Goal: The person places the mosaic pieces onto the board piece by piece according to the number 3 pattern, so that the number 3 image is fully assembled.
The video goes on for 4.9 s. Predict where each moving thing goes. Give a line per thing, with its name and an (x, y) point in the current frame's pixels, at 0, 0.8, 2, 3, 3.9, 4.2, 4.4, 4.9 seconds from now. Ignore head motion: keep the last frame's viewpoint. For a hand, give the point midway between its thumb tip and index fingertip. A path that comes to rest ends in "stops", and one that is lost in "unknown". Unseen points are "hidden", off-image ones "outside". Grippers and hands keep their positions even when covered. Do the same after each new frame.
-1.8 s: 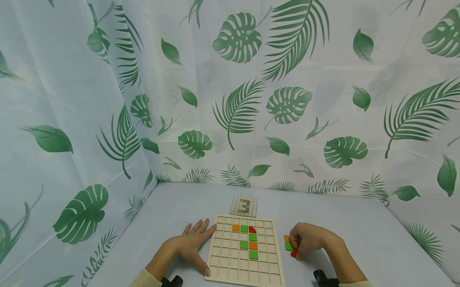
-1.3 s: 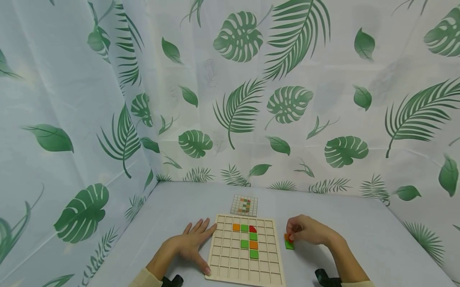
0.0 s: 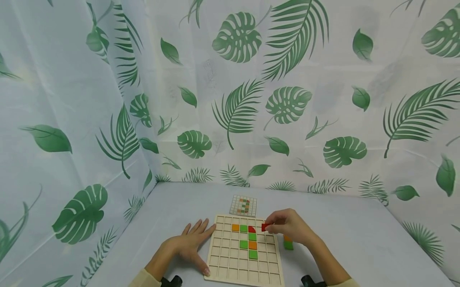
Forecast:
red quarter-circle tile: (264, 227) (251, 240) (250, 258) (252, 264) stops
right hand: (272, 227) (260, 239) (260, 254) (262, 262) (259, 264) stops

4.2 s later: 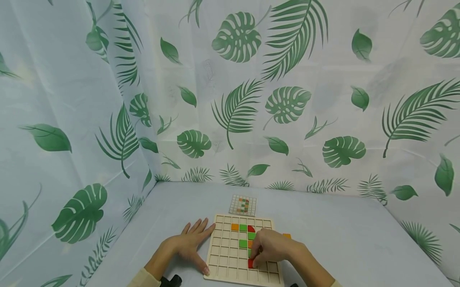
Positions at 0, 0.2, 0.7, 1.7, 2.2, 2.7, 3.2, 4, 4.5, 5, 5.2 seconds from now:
green square tile: hidden hidden hidden (288, 245) (288, 245) (288, 245) (286, 245) (284, 248) (279, 238) (270, 230) (267, 228)
right hand: (259, 263) (259, 263) (258, 262) (278, 223) (286, 231) (291, 239) (292, 245) (291, 247) (284, 236) (275, 227) (272, 225)

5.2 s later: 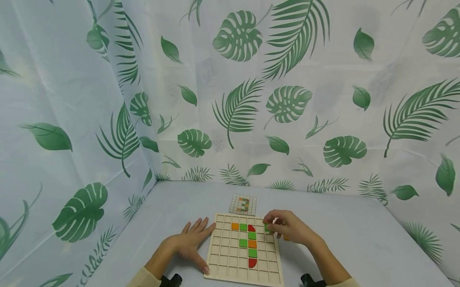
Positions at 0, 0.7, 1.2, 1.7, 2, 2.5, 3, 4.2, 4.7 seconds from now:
green square tile: (267, 227) (258, 224) (250, 234) (249, 238) (247, 244) (245, 252) (245, 260) stops
right hand: (272, 225) (264, 226) (257, 235) (256, 240) (255, 246) (254, 254) (254, 260) (251, 263) (251, 263)

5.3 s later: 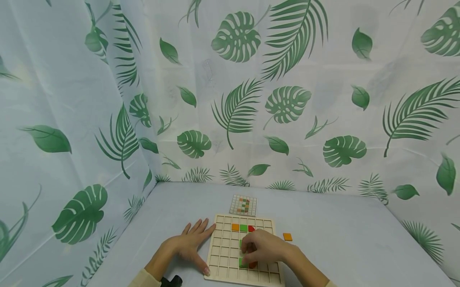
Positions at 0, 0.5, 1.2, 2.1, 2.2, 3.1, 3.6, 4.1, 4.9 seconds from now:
right hand: (250, 258) (260, 234) (271, 224) (283, 228) (283, 228) (290, 233) (291, 235) (292, 238) (289, 234)

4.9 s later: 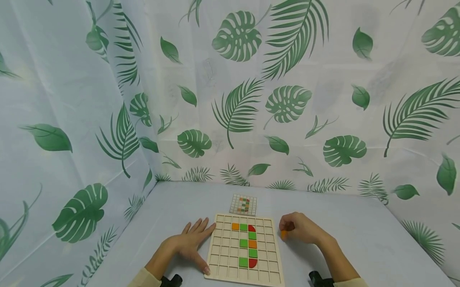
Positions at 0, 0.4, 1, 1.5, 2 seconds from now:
orange square tile: (283, 234) (269, 227) (248, 230) (234, 247) (233, 258)
right hand: (289, 234) (275, 226) (254, 229) (240, 243) (240, 254)

